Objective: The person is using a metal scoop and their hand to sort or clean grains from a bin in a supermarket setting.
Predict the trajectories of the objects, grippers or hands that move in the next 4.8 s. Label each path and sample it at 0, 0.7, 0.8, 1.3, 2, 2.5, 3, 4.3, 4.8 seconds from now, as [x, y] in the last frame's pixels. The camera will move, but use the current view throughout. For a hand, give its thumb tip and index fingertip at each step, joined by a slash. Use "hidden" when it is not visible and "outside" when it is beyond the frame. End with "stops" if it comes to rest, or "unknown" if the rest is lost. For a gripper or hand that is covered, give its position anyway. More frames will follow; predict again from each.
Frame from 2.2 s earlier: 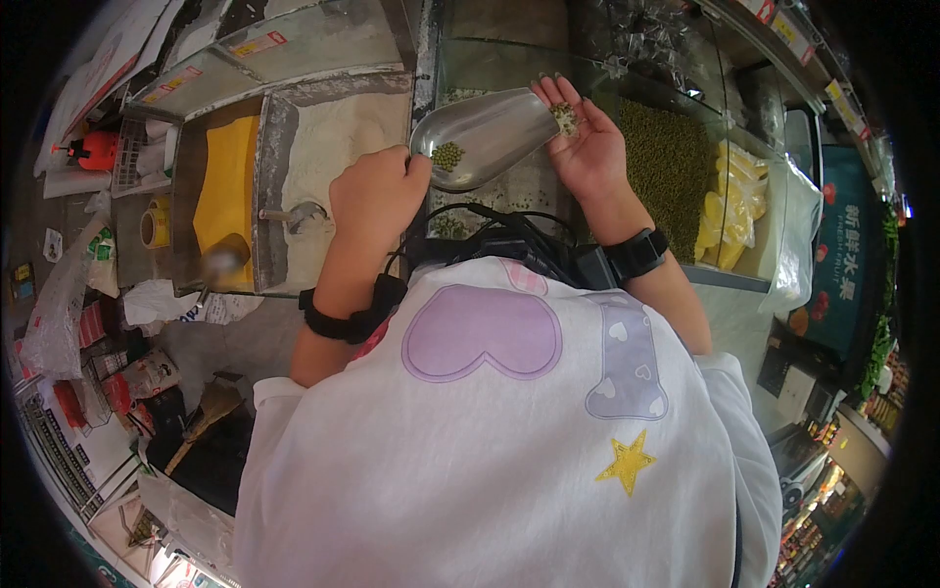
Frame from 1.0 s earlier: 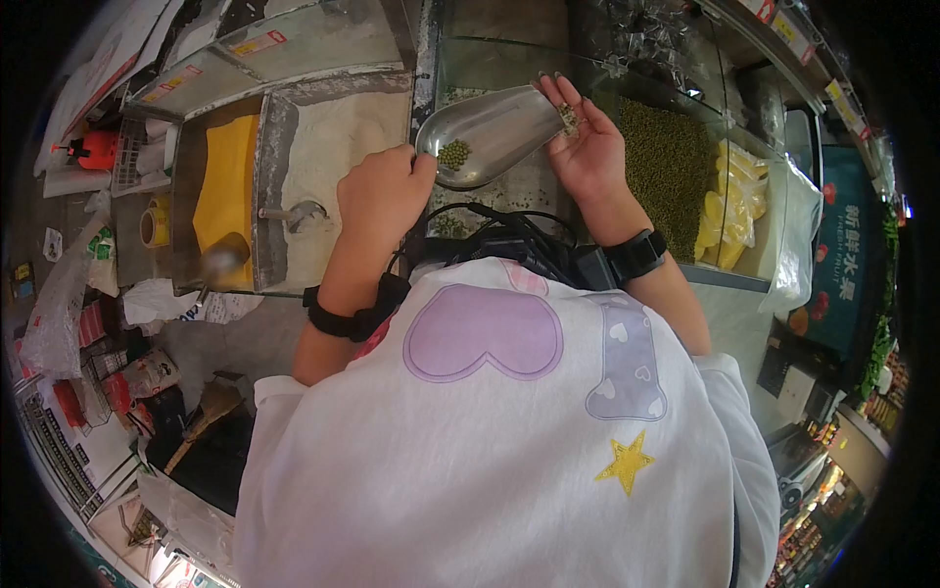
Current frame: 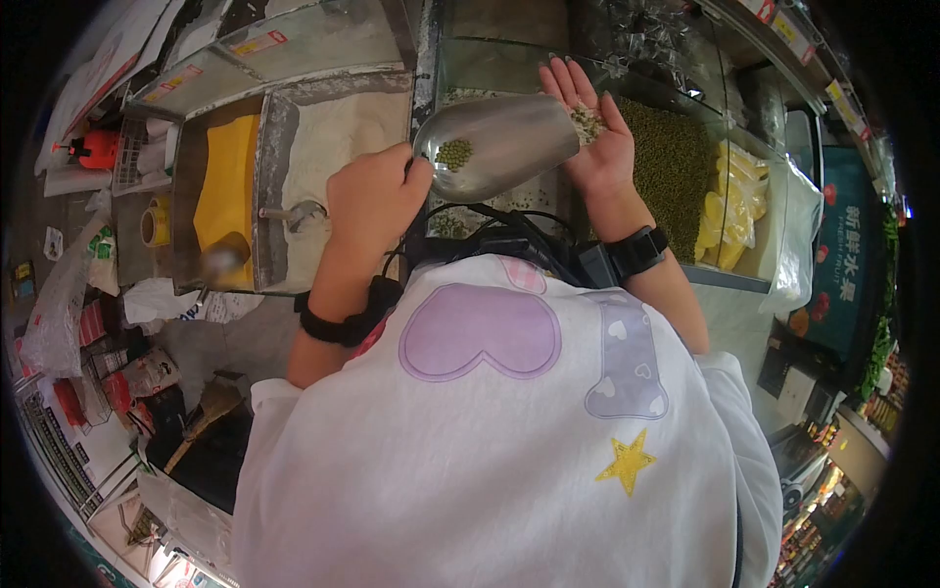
handful of mixed white grains and beans: [586, 125] [584, 128] [584, 128] [582, 128] [581, 128] [583, 127] [581, 129] [568, 138] [578, 135]
right hand: [607, 88]/[571, 56] [600, 91]/[562, 61] [599, 92]/[563, 62] [599, 92]/[562, 64] [595, 91]/[554, 64] [592, 90]/[549, 65] [583, 89]/[541, 70] [578, 117]/[556, 104] [595, 101]/[560, 70]

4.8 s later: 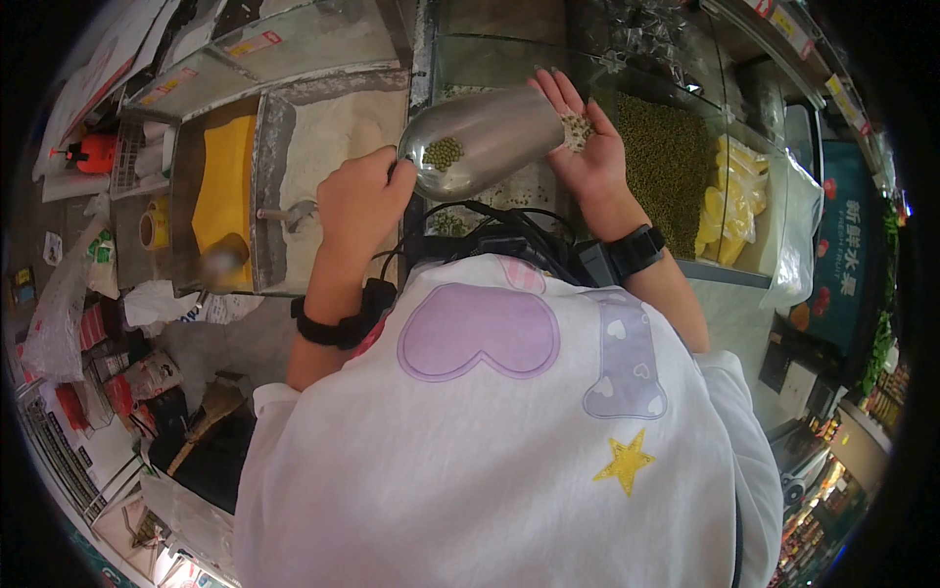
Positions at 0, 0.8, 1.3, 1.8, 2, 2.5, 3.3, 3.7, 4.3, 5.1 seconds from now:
metal scoop: [480, 143] [487, 145] [498, 145] [500, 145] [503, 147] [504, 147] [502, 145] [485, 138] [499, 150] [521, 178]
handful of mixed white grains and beans: [576, 131] [572, 126] [577, 126] hidden hidden hidden hidden hidden [623, 127] [605, 136]
left hand: [404, 160]/[391, 173] [420, 157]/[403, 172] [428, 155]/[411, 168] [429, 156]/[413, 166] [431, 157]/[415, 166] [431, 157]/[417, 168] [432, 155]/[415, 168] [411, 153]/[397, 168] [419, 183]/[402, 198] [438, 204]/[411, 222]
right hand: [593, 97]/[556, 66] [586, 88]/[540, 67] [579, 87]/[530, 72] stops

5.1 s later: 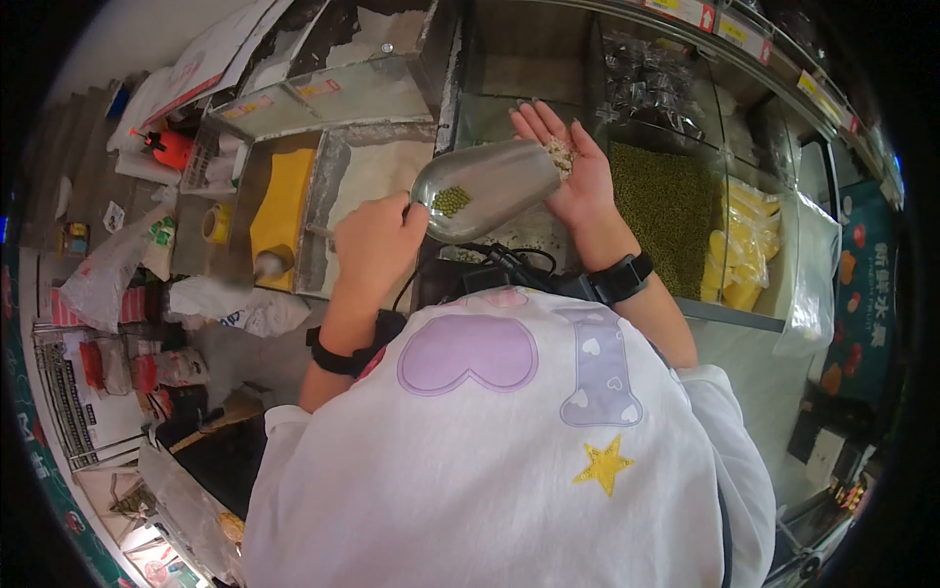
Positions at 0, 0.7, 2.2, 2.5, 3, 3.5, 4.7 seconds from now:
metal scoop: [483, 190] [483, 168] [504, 162] [506, 160] [505, 159] [507, 160] [486, 156]
handful of mixed white grains and beans: [558, 159] [558, 137] hidden hidden hidden hidden [582, 144]
left hand: [419, 203]/[403, 218] [420, 183]/[406, 194] [440, 174]/[428, 188] [441, 171]/[428, 184] [441, 170]/[427, 182] [442, 170]/[431, 181] [425, 173]/[416, 187]
right hand: [576, 117]/[535, 99] [571, 97]/[530, 83] [573, 102]/[531, 91] [570, 103]/[530, 92] [569, 106]/[531, 94] [568, 107]/[532, 95] [606, 112]/[573, 84]

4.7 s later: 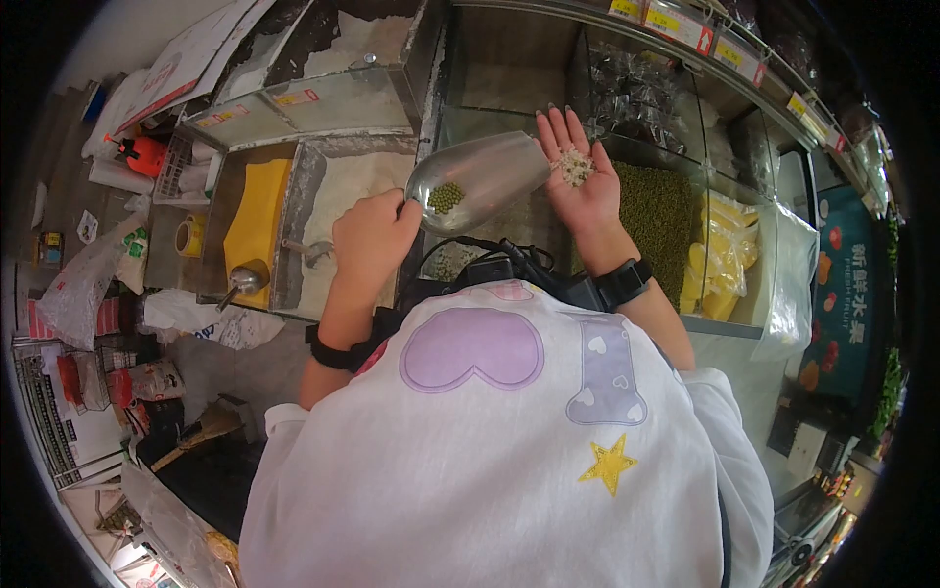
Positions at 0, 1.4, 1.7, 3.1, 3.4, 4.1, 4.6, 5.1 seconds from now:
right hand: [598, 135]/[567, 105] [571, 140]/[537, 123] [570, 139]/[534, 122] [566, 137]/[528, 122] [565, 137]/[527, 122] [563, 138]/[525, 126] [575, 149]/[552, 134] [601, 135]/[581, 106]

